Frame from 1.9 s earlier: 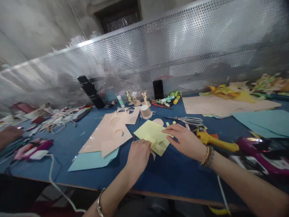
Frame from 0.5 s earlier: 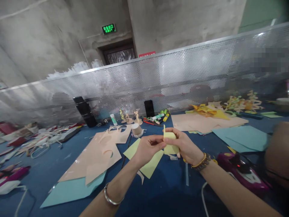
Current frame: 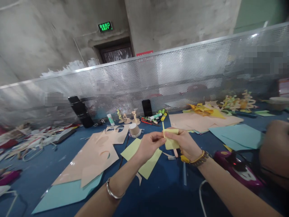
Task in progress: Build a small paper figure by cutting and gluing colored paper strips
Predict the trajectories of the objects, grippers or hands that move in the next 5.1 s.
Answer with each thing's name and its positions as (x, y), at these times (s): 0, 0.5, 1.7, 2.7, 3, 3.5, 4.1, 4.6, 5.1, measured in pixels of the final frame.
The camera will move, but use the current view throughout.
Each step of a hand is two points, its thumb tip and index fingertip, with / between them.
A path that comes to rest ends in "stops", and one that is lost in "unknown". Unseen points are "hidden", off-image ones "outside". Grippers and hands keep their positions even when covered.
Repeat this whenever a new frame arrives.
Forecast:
small yellow paper piece rolled into a thin tube: (171, 138) (169, 139) (145, 142) (145, 144) (145, 144) (145, 143) (145, 144) (147, 145) (141, 154)
left hand: (169, 139)/(168, 138) (170, 141)/(164, 141) (140, 142)/(139, 148) (141, 143)/(140, 146) (142, 145)/(139, 148) (142, 144)/(136, 147) (141, 144)/(138, 141) (142, 143)/(142, 146) (143, 150)/(142, 157)
right hand: (164, 132)/(164, 135) (161, 134)/(164, 136) (144, 147)/(150, 155) (146, 147)/(149, 151) (145, 145)/(147, 149) (147, 142)/(151, 139) (146, 145)/(150, 137) (146, 147)/(148, 147) (143, 150)/(144, 154)

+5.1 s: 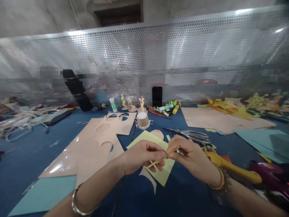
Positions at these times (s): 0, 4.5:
small yellow paper piece rolled into a thin tube: (164, 157) (157, 155)
left hand: (170, 153)/(167, 162) (159, 153)/(157, 144)

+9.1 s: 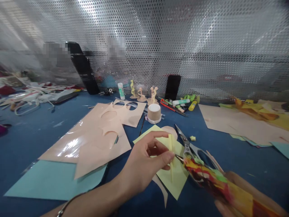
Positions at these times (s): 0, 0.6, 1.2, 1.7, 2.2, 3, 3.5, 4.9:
small yellow paper piece rolled into a thin tube: (171, 156) (167, 150) (166, 149) (182, 169) (192, 183) (199, 190) (197, 193) (206, 210)
left hand: (175, 152)/(170, 138) (170, 146)/(163, 133) (169, 142)/(162, 131) (188, 162)/(177, 156) (196, 175)/(187, 171) (195, 171)/(189, 174) (193, 168)/(188, 170) (194, 173)/(194, 175)

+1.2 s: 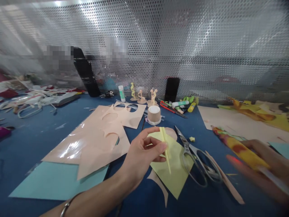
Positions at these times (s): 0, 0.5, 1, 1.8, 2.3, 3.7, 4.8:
small yellow paper piece rolled into a thin tube: (165, 149) (181, 168) (190, 180) (197, 187) (195, 190) (203, 205) (199, 187)
left hand: (168, 142)/(161, 132) (186, 160)/(176, 156) (194, 172)/(186, 169) (192, 169)/(187, 172) (191, 166)/(186, 168) (192, 170)/(192, 173) (181, 157)/(186, 163)

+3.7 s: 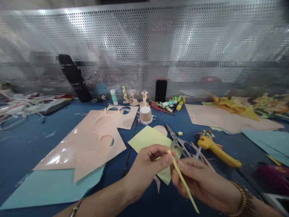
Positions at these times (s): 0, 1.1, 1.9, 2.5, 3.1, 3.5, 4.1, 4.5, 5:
small yellow paper piece rolled into a thin tube: (182, 179) (181, 168) (182, 168) (183, 168) (185, 165) (188, 164) (192, 179) (202, 197) (200, 183)
left hand: (174, 155)/(174, 157) (166, 146)/(171, 152) (169, 150)/(169, 152) (160, 143)/(166, 151) (164, 146)/(169, 150) (140, 192)/(139, 197) unknown
right hand: (175, 162)/(174, 184) (174, 156)/(177, 172) (175, 155)/(175, 170) (177, 157)/(178, 170) (179, 153)/(176, 165) (182, 150)/(178, 164) (182, 162)/(180, 163) (185, 182)/(183, 177) (193, 179)/(188, 181)

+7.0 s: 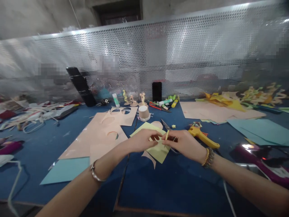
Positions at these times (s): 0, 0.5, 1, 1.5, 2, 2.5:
small yellow paper piece rolled into a thin tube: (167, 137) (168, 140) (154, 117) (157, 128) (150, 135) (157, 139)
pink paper circle: (157, 125) (157, 125) (157, 125) (154, 145) (158, 152) (158, 152)
left hand: (157, 141)/(163, 138) (156, 149)/(161, 145) (156, 153)/(157, 155) (150, 135)/(140, 143) (159, 141)/(160, 142) (160, 144)/(157, 152)
right hand: (162, 143)/(164, 146) (165, 141)/(169, 148) (153, 121)/(155, 120) (155, 132)/(159, 133) (149, 135)/(143, 138) (206, 140)/(203, 135)

